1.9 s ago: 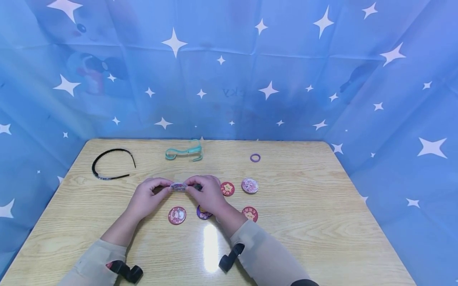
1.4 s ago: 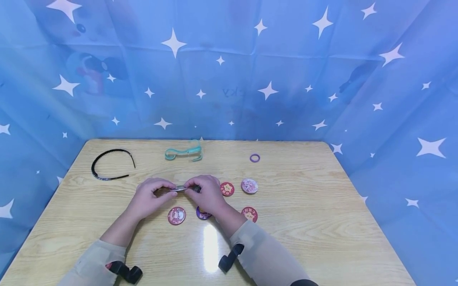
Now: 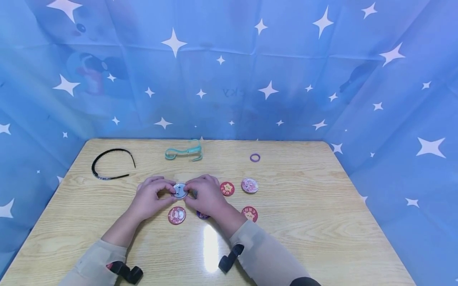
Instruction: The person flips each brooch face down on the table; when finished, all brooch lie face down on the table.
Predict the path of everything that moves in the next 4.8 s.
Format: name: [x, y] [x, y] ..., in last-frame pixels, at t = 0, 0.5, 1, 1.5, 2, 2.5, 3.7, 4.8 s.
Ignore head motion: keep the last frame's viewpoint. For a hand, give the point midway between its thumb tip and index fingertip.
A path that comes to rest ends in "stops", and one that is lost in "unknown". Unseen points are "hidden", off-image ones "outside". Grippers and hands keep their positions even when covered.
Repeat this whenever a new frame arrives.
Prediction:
left hand: [180, 197] [180, 197] [181, 192] [185, 190] [196, 191] [204, 190] stops
right hand: [189, 194] [195, 190] [208, 188] stops

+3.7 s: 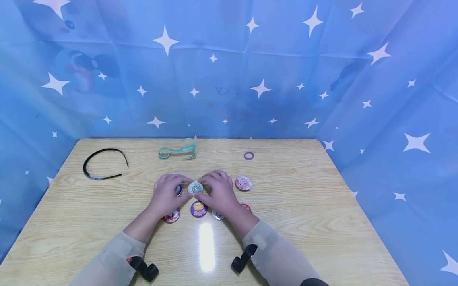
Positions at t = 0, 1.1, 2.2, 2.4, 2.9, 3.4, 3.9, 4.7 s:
right hand: [202, 188] [202, 185] [203, 185] [203, 186] [204, 189] [203, 194] [203, 193] [212, 192]

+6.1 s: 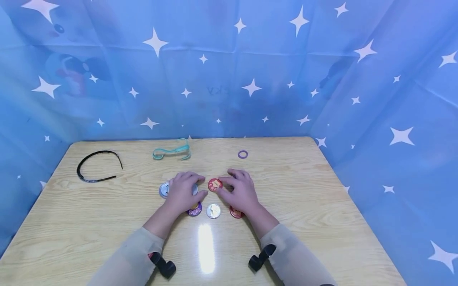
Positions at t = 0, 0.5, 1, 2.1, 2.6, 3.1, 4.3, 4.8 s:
right hand: [223, 184] [223, 185] [223, 185] [225, 184] [224, 186] [226, 186] [226, 186] [245, 180]

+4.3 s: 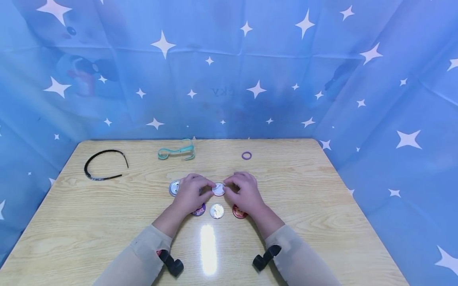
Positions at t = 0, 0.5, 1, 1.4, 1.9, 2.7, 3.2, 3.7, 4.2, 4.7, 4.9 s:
left hand: [220, 191] [221, 190] [229, 189] [238, 184] [242, 183] [241, 183] [240, 183] [241, 185] [244, 189] [242, 192] [241, 192]
right hand: [230, 186] [249, 181] [248, 182] [248, 182] [247, 185] [249, 181] [250, 181] [252, 182] [252, 184] [252, 187] [252, 188]

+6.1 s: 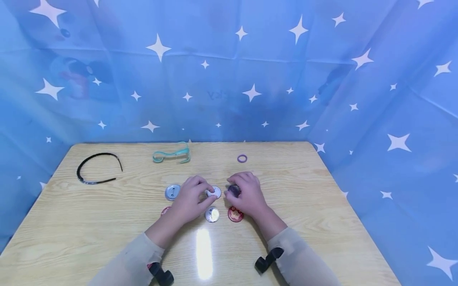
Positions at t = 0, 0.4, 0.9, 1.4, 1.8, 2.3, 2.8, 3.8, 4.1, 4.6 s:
left hand: [220, 196] [197, 197] [175, 206] [173, 215] stops
right hand: [232, 187] [215, 196] [197, 204] [177, 215] [177, 215] [175, 214] [177, 212] [178, 212] [179, 212] [182, 215]

